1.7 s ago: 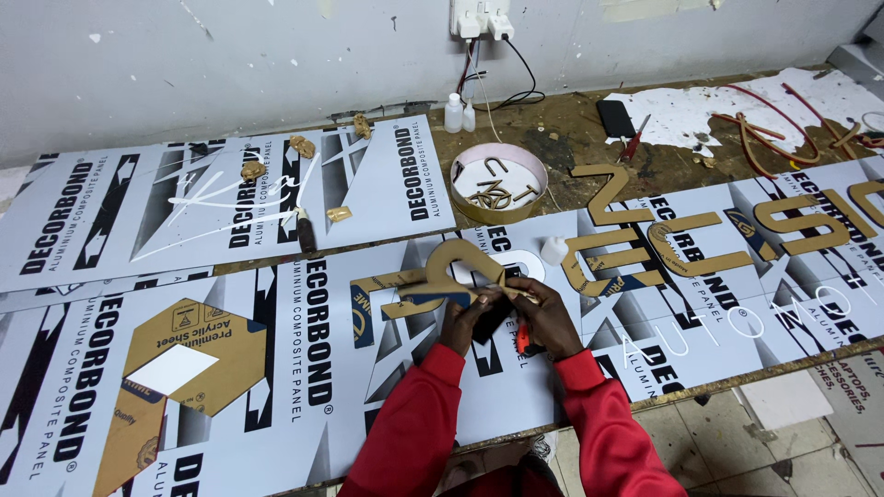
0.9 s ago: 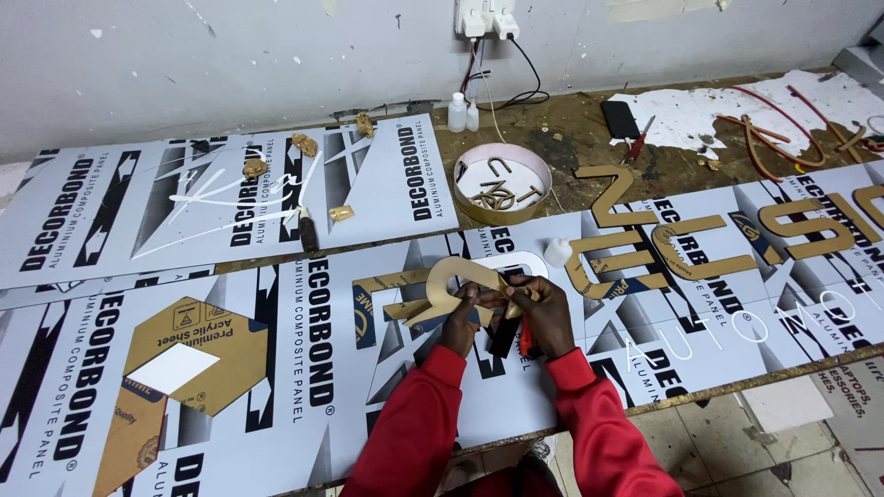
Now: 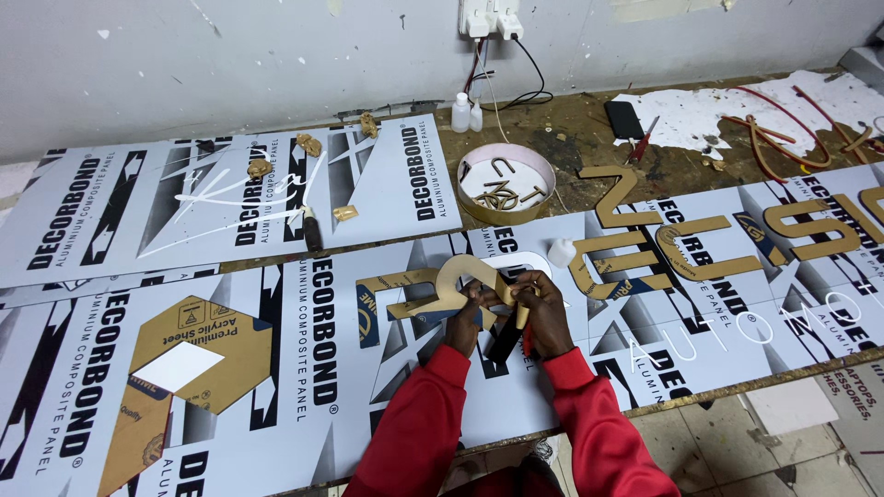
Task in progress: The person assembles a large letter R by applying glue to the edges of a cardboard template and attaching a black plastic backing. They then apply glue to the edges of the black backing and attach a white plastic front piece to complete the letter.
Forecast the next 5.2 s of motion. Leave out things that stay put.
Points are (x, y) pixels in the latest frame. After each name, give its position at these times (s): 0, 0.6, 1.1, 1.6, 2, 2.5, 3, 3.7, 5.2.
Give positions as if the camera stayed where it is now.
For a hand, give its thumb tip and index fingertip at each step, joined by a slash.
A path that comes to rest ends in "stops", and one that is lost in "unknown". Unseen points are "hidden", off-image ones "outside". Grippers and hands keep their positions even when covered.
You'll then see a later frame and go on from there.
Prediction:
black acrylic letter R: (488, 306) (491, 307) (492, 306) (490, 309) (490, 309) (492, 307) (488, 308) (487, 308) (489, 326)
brown protective paper: (474, 279) (479, 281) (482, 281) (478, 277) (477, 277) (477, 285) (476, 288) (475, 299) (478, 298)
left hand: (478, 287)/(474, 296) (491, 305)/(487, 286) (488, 280)/(488, 276) (500, 289)/(497, 268) (495, 290)/(499, 272) (490, 266)/(498, 271) (494, 282)/(495, 272) (491, 294)/(502, 293) (431, 281)/(469, 262)
right hand: (509, 294)/(514, 279) (512, 296)/(513, 288) (504, 285)/(503, 278) (493, 278)/(489, 269) (494, 281)/(489, 271) (489, 287)/(481, 279) (494, 277)/(488, 279) (491, 277)/(486, 277) (484, 286)/(479, 283)

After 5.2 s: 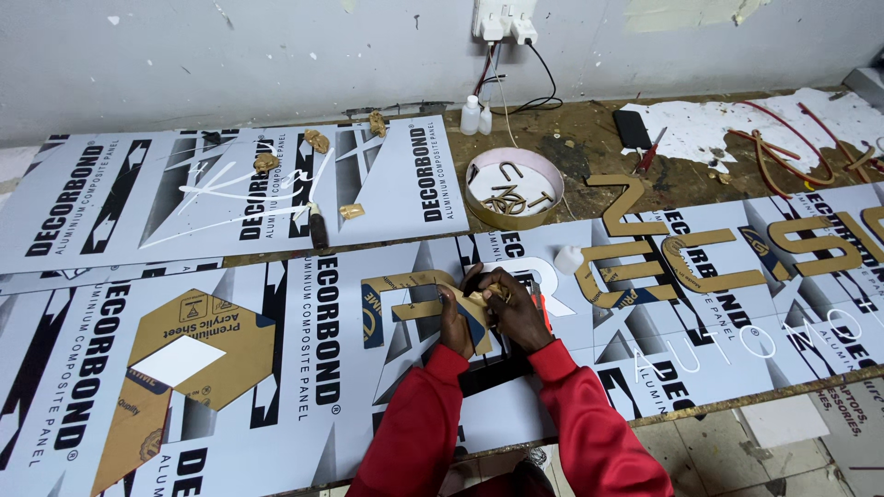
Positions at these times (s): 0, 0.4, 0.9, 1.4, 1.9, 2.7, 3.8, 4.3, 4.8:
black acrylic letter R: (490, 329) (491, 330) (484, 331) (474, 321) (474, 324) (477, 323) (488, 326) stops
brown protective paper: (481, 300) (481, 303) (482, 305) (483, 317) (492, 325) (507, 332) (537, 318) (543, 316) (536, 318)
left hand: (435, 281)/(473, 264) (438, 282)/(473, 269) (429, 286)/(472, 264) (412, 287)/(453, 262) (418, 288)/(450, 263) (422, 286)/(450, 262) (433, 282)/(482, 265) (433, 280)/(471, 261) (436, 281)/(470, 262)
right hand: (487, 288)/(482, 285) (484, 296)/(481, 291) (482, 296)/(478, 291) (486, 305)/(483, 300) (492, 313)/(487, 306) (508, 320)/(502, 313) (544, 293)/(532, 283) (567, 288)/(543, 323) (524, 307)/(529, 291)

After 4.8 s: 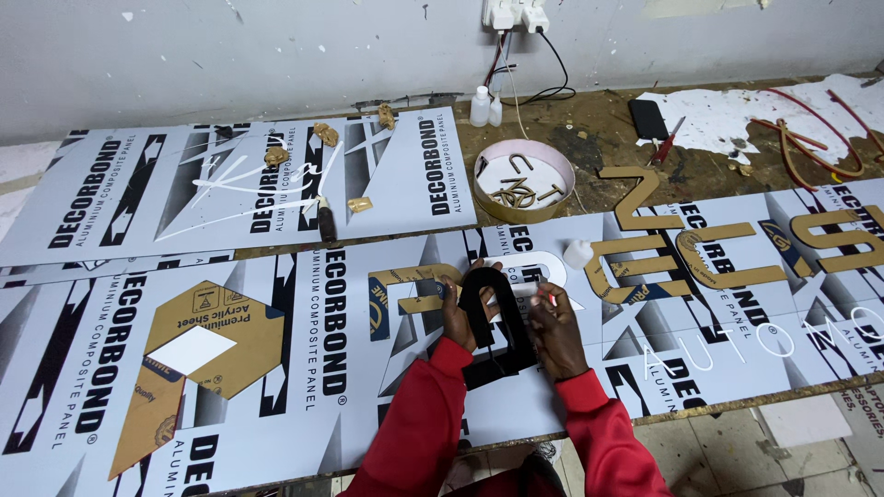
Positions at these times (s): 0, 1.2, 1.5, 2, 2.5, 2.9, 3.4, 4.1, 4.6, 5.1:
brown protective paper: (546, 315) (541, 330) (485, 266) (393, 161) stops
orange utility knife: (547, 297) (547, 297) (547, 297) (553, 313) (560, 297) (522, 321) (528, 309) (529, 307) (529, 300) (530, 299)
left hand: (443, 277)/(479, 258) (476, 279)/(486, 266) (475, 280)/(489, 270) (444, 279)/(481, 266) (447, 277)/(483, 264) (453, 277)/(480, 265) (451, 276)/(482, 264) (452, 276)/(482, 264) stops
right hand: (532, 304)/(538, 288) (538, 328)/(527, 307) (537, 273)/(560, 222) (541, 315)/(552, 288) (552, 309)/(559, 291) (521, 328)/(509, 316) (509, 327)/(498, 316) (518, 332)/(503, 324) (512, 331)/(500, 323) (503, 327)/(491, 314)

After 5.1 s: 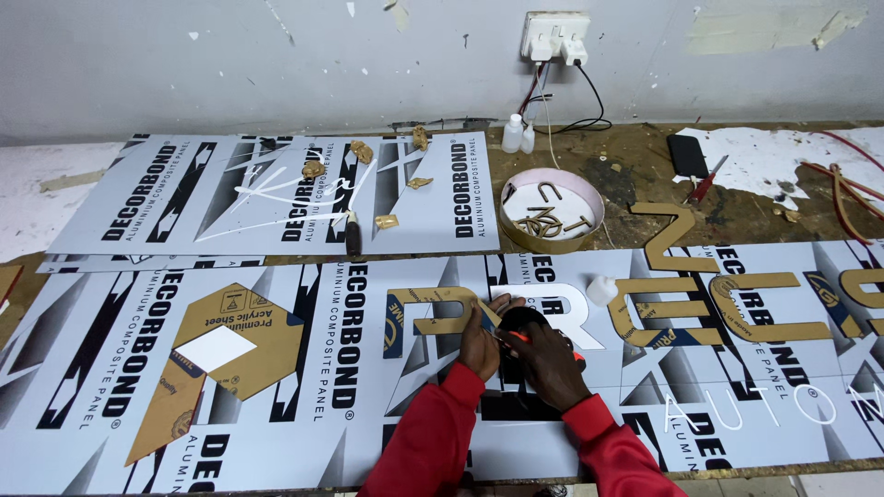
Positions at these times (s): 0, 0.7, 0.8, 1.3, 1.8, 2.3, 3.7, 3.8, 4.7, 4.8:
orange utility knife: (529, 341) (530, 341) (529, 342) (531, 341) (532, 340) (533, 340) (509, 334) (505, 334) (503, 324) (504, 322)
right hand: (513, 358)/(502, 343) (520, 364)/(503, 347) (521, 366)/(502, 349) (522, 367)/(502, 346) (523, 368)/(504, 344) (525, 367)/(504, 346) (505, 325)/(509, 296) (501, 331)/(501, 305) (494, 334)/(496, 300) (495, 330)/(498, 297)

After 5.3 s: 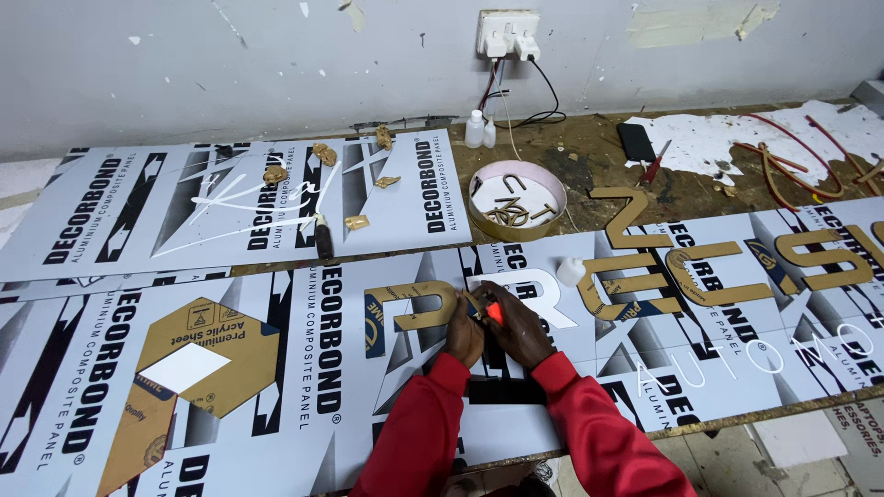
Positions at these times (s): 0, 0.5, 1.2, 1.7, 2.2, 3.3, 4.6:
left hand: (460, 291)/(469, 284) (470, 282)/(478, 278) (463, 285)/(486, 283) (464, 283)/(479, 279) (467, 287)/(489, 281) (472, 278)/(481, 284) (483, 289)/(478, 301)
right hand: (484, 319)/(483, 280) (479, 320)/(473, 286) (478, 318)/(474, 291) (477, 321)/(475, 291) (476, 322)/(467, 288) (486, 313)/(478, 289) (491, 299)/(488, 286)

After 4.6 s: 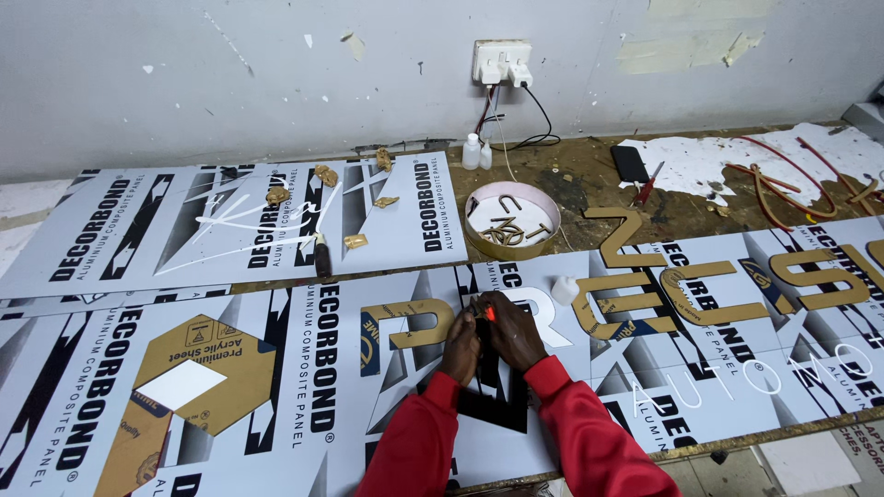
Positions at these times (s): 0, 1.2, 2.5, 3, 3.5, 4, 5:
black acrylic letter R: (490, 367) (489, 358) (505, 367) (504, 371) (502, 373) (501, 372) (511, 372)
orange utility knife: (490, 313) (523, 313) (533, 342) (528, 350) (527, 350) (526, 349) (544, 353)
small brown paper scrap: hidden (494, 312) (475, 337) (476, 337) hidden hidden (382, 214)
left hand: (478, 307)/(473, 319) (475, 319)/(467, 295) (494, 333)/(492, 330) (483, 327)/(489, 326) (478, 302)/(483, 299) (437, 272)/(405, 236) (513, 391)/(502, 327)
right hand: (486, 317)/(483, 304) (502, 311)/(501, 295) (512, 343)/(513, 330) (509, 350)/(517, 338) (508, 349)/(517, 335) (507, 349)/(516, 337) (516, 341)/(521, 331)

